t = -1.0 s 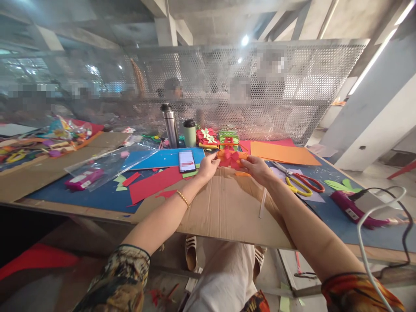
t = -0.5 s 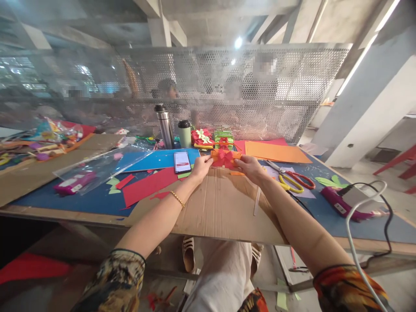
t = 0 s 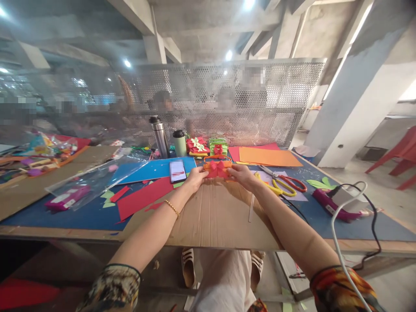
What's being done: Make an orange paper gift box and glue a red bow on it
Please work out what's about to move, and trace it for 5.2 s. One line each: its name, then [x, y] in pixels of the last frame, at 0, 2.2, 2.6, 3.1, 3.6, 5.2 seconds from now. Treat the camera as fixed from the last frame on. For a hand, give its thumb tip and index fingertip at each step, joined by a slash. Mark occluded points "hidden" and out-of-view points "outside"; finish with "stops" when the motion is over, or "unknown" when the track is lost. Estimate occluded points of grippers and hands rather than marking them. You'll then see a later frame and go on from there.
orange paper gift box with red bow: [217, 171] [219, 156] stops
right hand: [217, 167]/[219, 168] [227, 160]/[225, 159] [221, 161]/[228, 166] [217, 172]/[218, 171] [234, 183]/[240, 166] unknown

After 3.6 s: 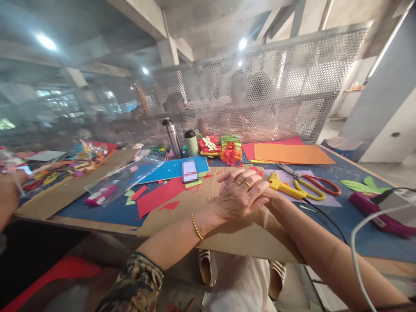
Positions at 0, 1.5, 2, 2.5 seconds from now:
left hand: [258, 197]/[260, 181] [260, 197]/[261, 177] [223, 189]/[227, 189] [222, 189]/[227, 190]

